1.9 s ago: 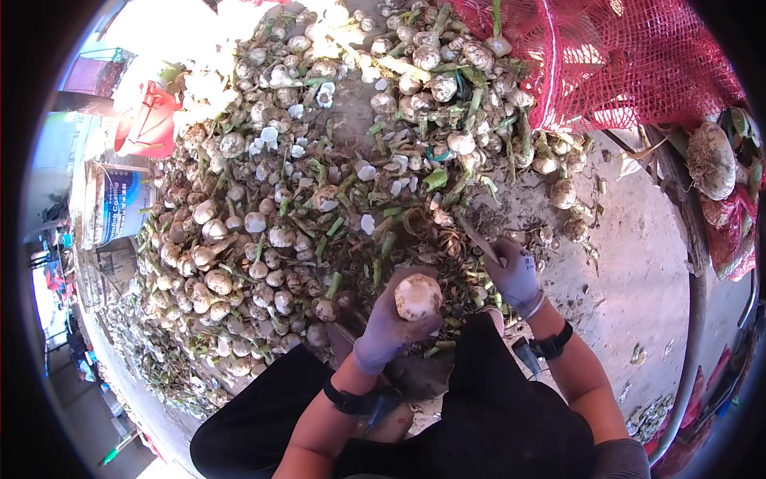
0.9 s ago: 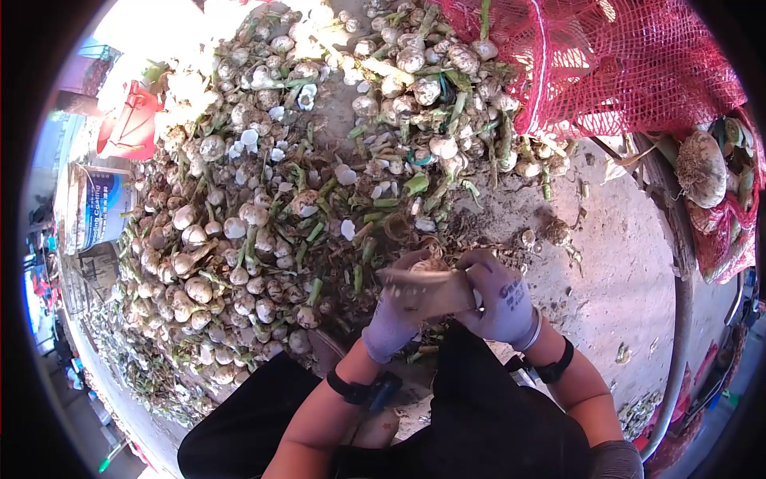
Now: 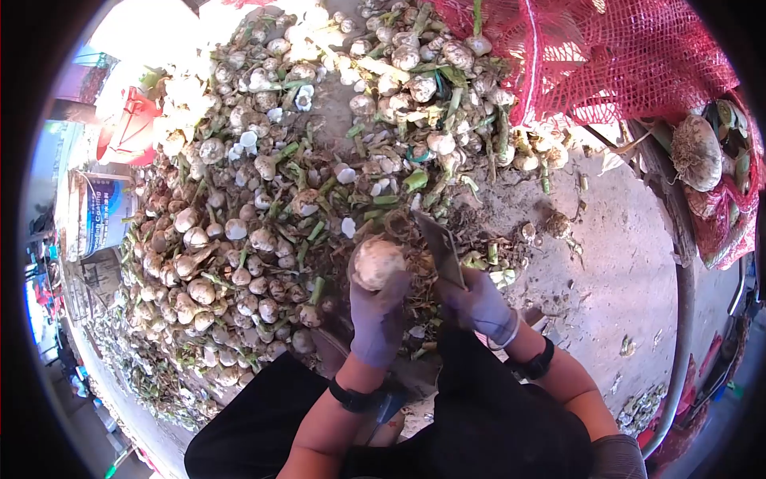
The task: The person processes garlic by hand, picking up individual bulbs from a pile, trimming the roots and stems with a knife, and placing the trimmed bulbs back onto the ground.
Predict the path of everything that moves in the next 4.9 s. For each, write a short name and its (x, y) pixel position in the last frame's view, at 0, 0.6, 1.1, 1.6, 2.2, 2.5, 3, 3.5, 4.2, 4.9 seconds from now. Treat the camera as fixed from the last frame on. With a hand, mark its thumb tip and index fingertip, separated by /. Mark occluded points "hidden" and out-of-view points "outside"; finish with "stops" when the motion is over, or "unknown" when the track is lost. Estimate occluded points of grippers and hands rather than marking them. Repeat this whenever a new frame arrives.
broad-bladed knife: (440, 249) (479, 240) (445, 253) (422, 234) (448, 192) (426, 152) (406, 324) (451, 244) (393, 326) (425, 255)
garlic bulb with green stem: (377, 263) (305, 278) (330, 275) stops
garlic bulb: hidden (447, 275) (419, 300) (277, 273) (311, 251) stops
garlic bulb: hidden hidden hidden hidden hidden hidden (399, 287) (381, 277) (387, 291) (363, 280)
left hand: (399, 276)/(376, 240) (466, 296)/(443, 243) (439, 322)/(432, 281) (299, 262)/(295, 248) (397, 244)/(386, 222) (425, 257)/(408, 221) (421, 306)/(401, 264) (407, 286)/(382, 246) (416, 308)/(383, 255) (389, 283)/(367, 258)
right hand: (439, 280)/(440, 289) (465, 279)/(475, 259) (472, 269)/(477, 259) (425, 259)/(433, 270) (446, 213)/(461, 201) (435, 183)/(453, 168) (440, 310)/(440, 282) (452, 263)/(460, 259) (430, 316)/(425, 285) (429, 286)/(430, 281)

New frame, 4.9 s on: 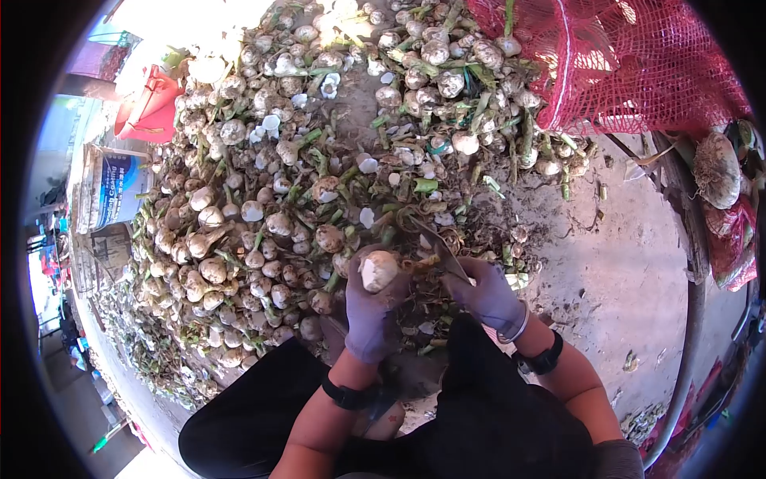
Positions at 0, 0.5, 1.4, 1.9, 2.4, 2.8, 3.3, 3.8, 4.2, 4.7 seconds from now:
broad-bladed knife: (443, 250) (422, 153) (445, 236) (405, 150) (421, 282) (397, 324) (457, 232) (419, 249) (447, 176) (403, 302)
garlic bulb: (466, 143) (436, 184) (384, 260) hidden hidden hidden hidden hidden hidden hidden
garlic bulb with green twine: hidden hidden (442, 141) (419, 197) (394, 257) (395, 281) (393, 290) (365, 267) (240, 284) (240, 284)
garlic bulb: hidden hidden hidden hidden (455, 190) (455, 190) (455, 190) (437, 217) (421, 239) (402, 266)
left hand: (406, 276)/(385, 249) (334, 248)/(346, 230) (416, 274)/(396, 246) (323, 253)/(333, 237) (411, 287)/(403, 249) (379, 262)/(416, 265) (418, 310)/(416, 282) (397, 263)/(391, 249) (260, 275)/(272, 251) (411, 281)/(408, 247)
right hand: (445, 282)/(445, 277) (458, 160)/(461, 138) (459, 263)/(463, 257) (438, 161)/(444, 143) (456, 279)/(464, 247) (435, 312)/(435, 284) (466, 246)/(473, 247) (424, 278)/(424, 277) (457, 204)/(468, 196) (453, 289)/(453, 263)

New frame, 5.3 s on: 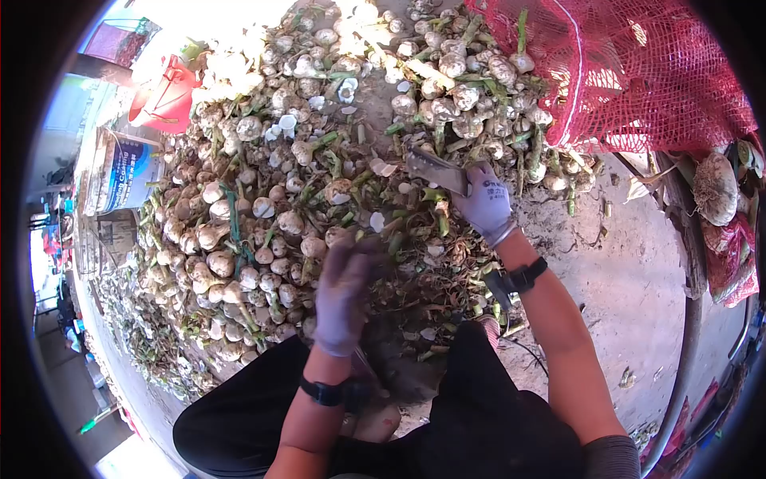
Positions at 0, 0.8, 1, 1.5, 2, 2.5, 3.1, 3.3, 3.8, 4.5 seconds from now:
broad-bladed knife: (437, 171) (449, 247) (462, 244) (503, 184) (423, 334) (432, 304) (431, 251) (459, 221) (475, 256) (481, 244)
garlic bulb: (447, 232) (411, 308) (375, 257) hidden hidden hidden hidden hidden hidden hidden
garlic bulb: hidden hidden hidden hidden (406, 262) (412, 295) (384, 265) (264, 267) hidden hidden
garlic bulb: hidden hidden hidden hidden hidden hidden hidden hidden (454, 209) (410, 279)
left hand: (362, 259)/(358, 233) (434, 326)/(426, 285) (404, 270)/(392, 247) (225, 264)/(242, 253) (432, 271)/(434, 246) (432, 314)/(430, 294) (413, 259)/(402, 246) (272, 252)/(278, 241) (428, 243)/(435, 230) (430, 300)/(419, 264)
right hand: (452, 196)/(466, 179) (472, 265)/(479, 255) (469, 267)/(475, 269) (503, 201)/(517, 201) (445, 333)/(450, 307) (460, 292)/(464, 275) (434, 276)/(432, 280) (467, 247)/(476, 247) (471, 276)/(485, 256) (487, 266)/(491, 261)

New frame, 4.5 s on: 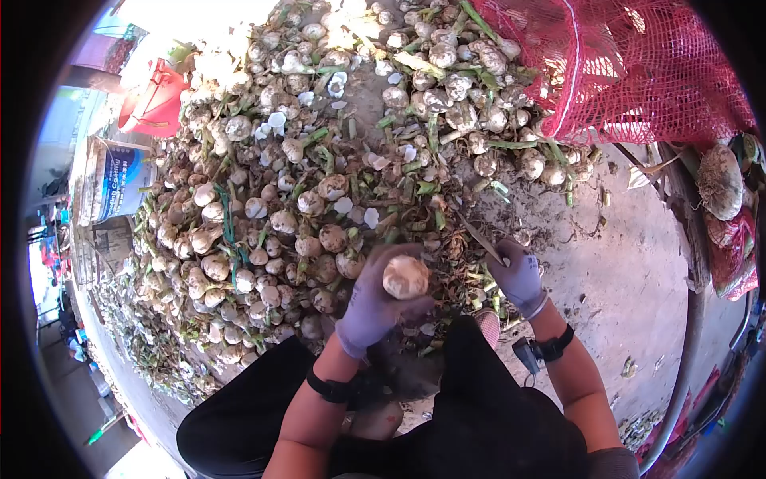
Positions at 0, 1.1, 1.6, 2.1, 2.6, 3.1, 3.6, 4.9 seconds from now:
broad-bladed knife: (479, 237) (459, 148) (448, 173) (413, 309) (461, 243) (496, 149) (445, 290) (451, 236)
garlic bulb: (406, 277) (240, 200) hidden hidden hidden hidden hidden hidden
garlic bulb: (485, 165) hidden hidden (415, 269) (391, 255) hidden hidden hidden
garlic bulb: (531, 163) (531, 163) (531, 163) (531, 163) (531, 163) (485, 211) (434, 262) (309, 270)
left hand: (428, 298)/(415, 261) (255, 179)/(251, 177) (360, 232)/(351, 194) (443, 298)/(416, 252) (420, 259)/(398, 238) (341, 263)/(356, 248) (455, 296)/(430, 240) (289, 285)/(308, 243)
right hand: (485, 260)/(489, 254) (490, 167)/(495, 143) (445, 211)/(452, 192) (463, 301)/(459, 271) (457, 277)/(460, 282) (520, 171)/(532, 154) (472, 303)/(481, 273) (448, 256)/(451, 261)

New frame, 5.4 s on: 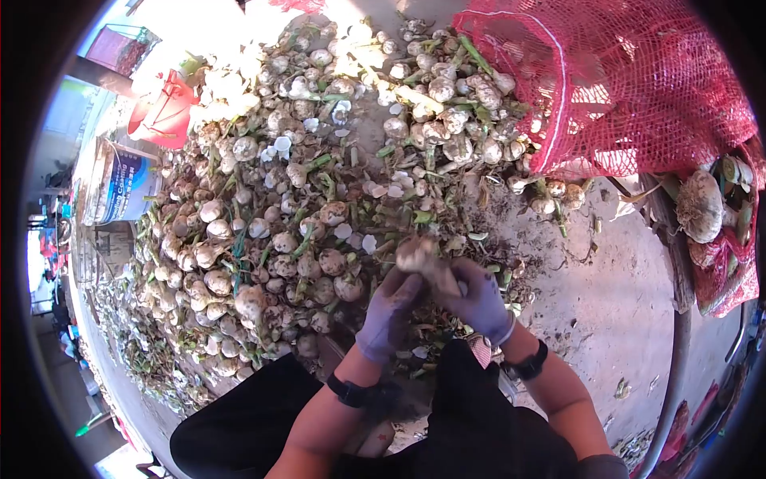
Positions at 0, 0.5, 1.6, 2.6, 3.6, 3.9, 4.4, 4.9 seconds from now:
broad-bladed knife: (440, 275) (406, 345) (445, 259) (458, 249) (444, 274) (520, 188) (439, 313) (484, 269)
garlic bulb: (415, 254) (408, 298) (349, 284) hidden hidden hidden hidden hidden
small garlic bulb: (517, 184) (517, 184) (517, 184) (426, 281) (384, 280) hidden hidden hidden
garlic bulb: (543, 205) (543, 205) (543, 205) (543, 205) (543, 205) (503, 236) (424, 292) (402, 293)
left hand: (415, 276)/(422, 259) (393, 287)/(422, 286) (364, 281)/(358, 262) (443, 299)/(434, 269) (417, 276)/(414, 264) (268, 282)/(283, 264) (450, 318)/(426, 268) (428, 314)/(408, 284)
right hand: (439, 293)/(448, 277) (451, 332)/(451, 303) (445, 293)/(444, 300) (444, 291)/(446, 289) (453, 302)/(449, 308) (535, 205)/(549, 197) (457, 314)/(469, 294) (492, 283)/(496, 281)

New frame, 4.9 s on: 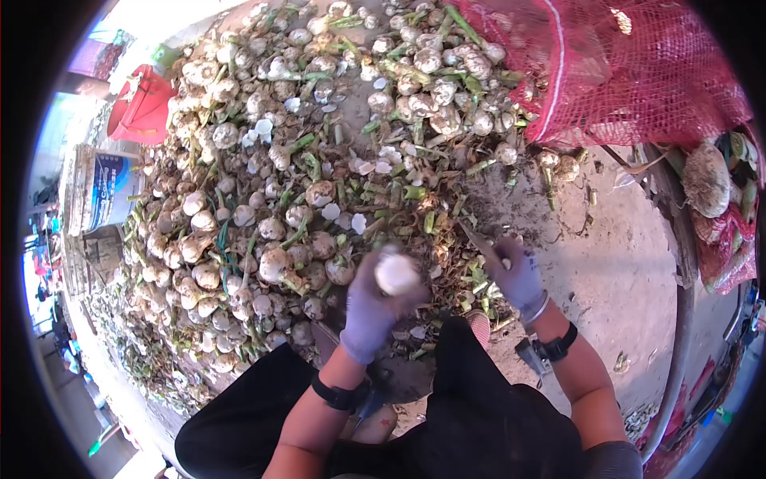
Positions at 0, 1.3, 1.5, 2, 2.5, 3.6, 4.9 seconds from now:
broad-bladed knife: (480, 244) (432, 260) (467, 244) (520, 168) (413, 316) (494, 211) (433, 294)
garlic bulb: (396, 273) (252, 240) stops
garlic bulb: (506, 153) (408, 289) (393, 271) hidden hidden hidden hidden
garlic bulb: (548, 159) (548, 159) (548, 159) (548, 159) (411, 274) (254, 269) hidden
garlic bulb: (566, 169) (566, 169) (566, 169) (566, 169) (566, 169) (566, 169) (404, 287)
left hand: (425, 295)/(402, 263) (428, 305)/(413, 275) (422, 287)/(399, 253) (308, 264)/(328, 246) (409, 281)/(412, 249) (249, 274)/(254, 248) (425, 315)/(424, 279)
right hand: (490, 259)/(493, 255) (462, 283)/(464, 266) (472, 276)/(477, 275) (529, 189)/(539, 183) (453, 315)/(457, 281) (501, 240)/(509, 233) (451, 287)/(453, 275)

